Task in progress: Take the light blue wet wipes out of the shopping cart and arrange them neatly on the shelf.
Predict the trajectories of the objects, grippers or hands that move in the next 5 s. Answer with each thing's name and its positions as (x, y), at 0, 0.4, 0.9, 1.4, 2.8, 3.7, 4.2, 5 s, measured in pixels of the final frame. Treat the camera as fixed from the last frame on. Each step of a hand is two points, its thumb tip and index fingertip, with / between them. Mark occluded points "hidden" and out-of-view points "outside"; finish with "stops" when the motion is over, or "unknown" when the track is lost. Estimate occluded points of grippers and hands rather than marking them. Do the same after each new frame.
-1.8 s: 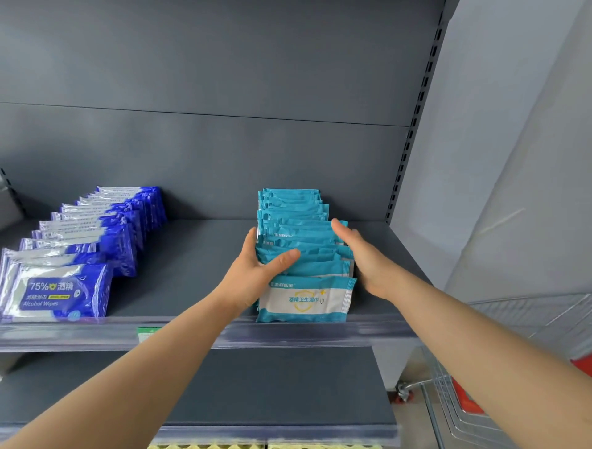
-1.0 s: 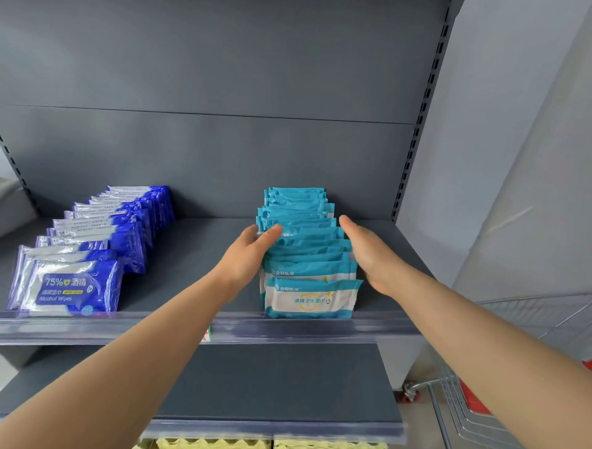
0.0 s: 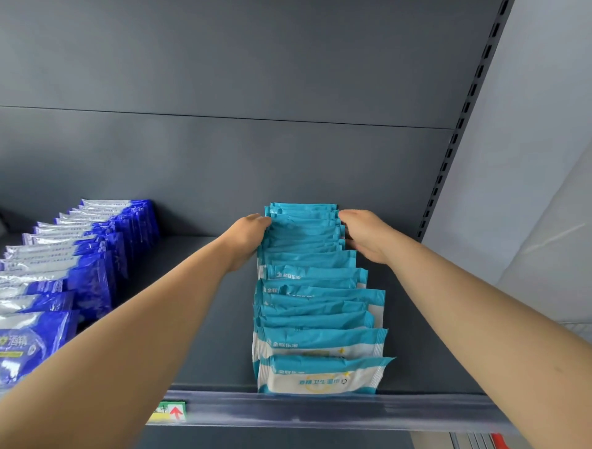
left hand: (270, 223)/(279, 229) (283, 205)/(283, 216) (261, 224)/(269, 232) (270, 223)/(275, 230) (264, 252)/(266, 254) (258, 277)/(255, 276) (264, 263)/(264, 262) (275, 267)/(257, 268)
right hand: (336, 217)/(326, 231) (325, 209)/(327, 213) (346, 216)/(344, 227) (341, 228)/(334, 226) (346, 249)/(340, 247) (358, 264)/(356, 266) (361, 269)/(353, 266) (353, 270)/(350, 271)

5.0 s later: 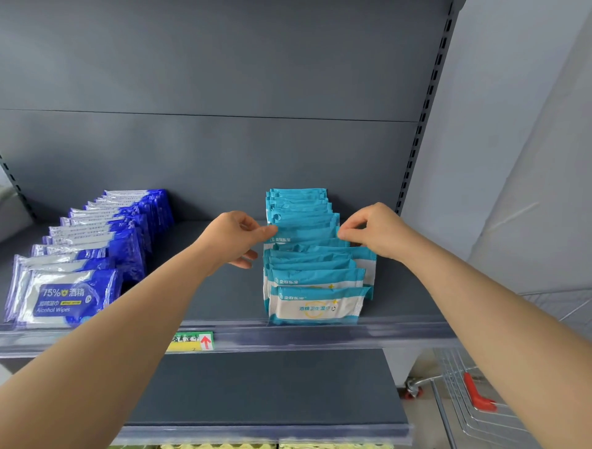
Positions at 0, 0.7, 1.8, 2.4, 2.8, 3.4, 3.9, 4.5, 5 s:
light blue wet wipes pack: (317, 305) (317, 305) (317, 305) (317, 305) (317, 305) (312, 292) (310, 288) (352, 401) (352, 401)
left hand: (278, 230)/(263, 234) (272, 245)/(268, 246) (273, 249)/(272, 247) (285, 240)/(284, 243) (279, 235)/(280, 236) (299, 281)/(292, 255) (287, 248)/(273, 228) (277, 221)/(280, 234) (281, 207)/(276, 220)
right hand: (338, 231)/(337, 233) (354, 247)/(353, 246) (327, 261)/(322, 233) (322, 276)/(307, 255) (323, 272)/(314, 234) (329, 270)/(320, 237) (321, 275)/(330, 229) (328, 229)/(348, 209) (321, 206)/(337, 202)

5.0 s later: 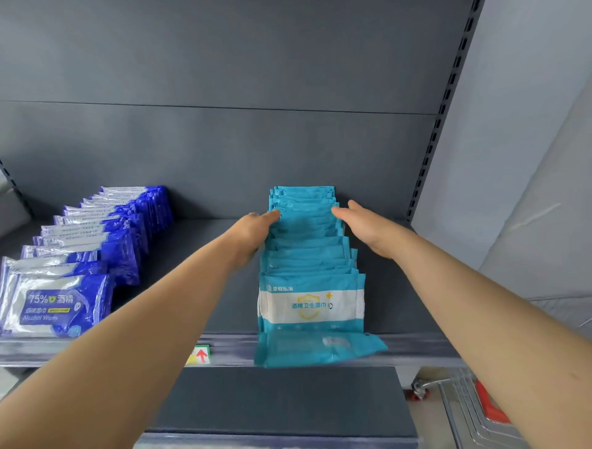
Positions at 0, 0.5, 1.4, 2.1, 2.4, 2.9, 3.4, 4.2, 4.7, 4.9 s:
light blue wet wipes pack: (317, 348) (317, 348) (317, 348) (317, 348) (317, 348) (317, 348) (317, 348) (370, 417) (373, 441) outside
row of light blue wet wipes packs: (307, 249) (309, 258) (308, 256) (306, 258) (304, 255) (304, 259) (307, 268) stops
left hand: (286, 208)/(280, 221) (281, 195)/(279, 198) (303, 227)/(297, 225) (290, 259)/(270, 246) (291, 299)/(268, 261) (283, 301)/(259, 261) (349, 429)/(339, 396) (353, 411)/(338, 400) (346, 417)/(340, 424) outside
right hand: (329, 207)/(346, 202) (327, 194)/(341, 192) (324, 224)/(339, 239) (321, 265)/(326, 241) (318, 316)/(318, 248) (318, 309)/(321, 248) (407, 401)/(394, 353) (374, 418)/(368, 400) (370, 422)/(368, 408) outside

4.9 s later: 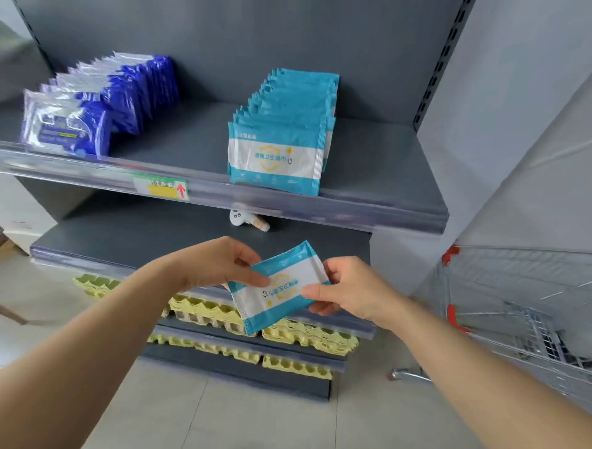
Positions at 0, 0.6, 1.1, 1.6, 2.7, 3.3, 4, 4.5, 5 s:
light blue wet wipes pack: (279, 287) (286, 165) (268, 161) (275, 163) (275, 160) (272, 161) (266, 163) stops
row of light blue wet wipes packs: (289, 125) (289, 125) (289, 125) (289, 125) (292, 116) (293, 118) (304, 122) stops
row of dark blue alcohol wipes packs: (97, 100) (97, 100) (97, 100) (97, 100) (97, 100) (97, 100) (97, 100) (108, 108) (110, 109)
left hand: (272, 284)/(270, 284) (248, 160)/(241, 140) (235, 157)/(250, 145) (252, 169)/(264, 141) (274, 124)/(277, 105) (270, 113)/(266, 106) (106, 102)/(103, 96) (40, 143)/(35, 126) (30, 123)/(56, 101)
right hand: (301, 290)/(304, 282) (277, 147)/(269, 129) (257, 149)/(249, 134) (289, 157)/(297, 139) (268, 135)/(296, 107) (274, 147)/(301, 114) (175, 94)/(195, 86) (85, 145)/(108, 128) (61, 115)/(115, 94)

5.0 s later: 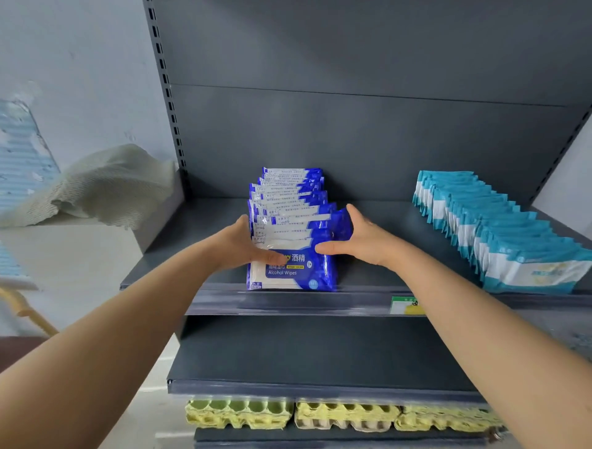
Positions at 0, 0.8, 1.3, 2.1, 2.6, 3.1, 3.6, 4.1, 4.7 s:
left hand: (292, 263)/(268, 229) (276, 209)/(280, 214) (268, 192)/(272, 202) (275, 176)/(276, 180) (268, 208)/(276, 216) (280, 250)/(263, 230) (281, 268)/(267, 247) (275, 209)/(272, 206) (289, 256)/(266, 225)
right hand: (316, 250)/(333, 217) (305, 211)/(298, 219) (305, 193)/(313, 199) (305, 172)/(310, 175) (308, 202)/(299, 214) (313, 254)/(316, 225) (316, 261)/(317, 229) (325, 201)/(319, 195) (315, 257)/(324, 223)

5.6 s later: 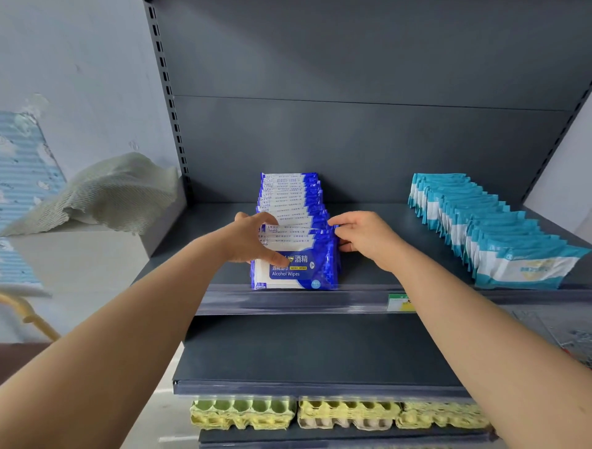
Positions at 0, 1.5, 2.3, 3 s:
left hand: (287, 262)/(278, 225) (292, 262)/(275, 226) (273, 212)/(258, 206) (273, 204)/(276, 209)
right hand: (338, 231)/(327, 224) (313, 252)/(315, 217) (316, 210)/(322, 200) (310, 198)/(316, 198)

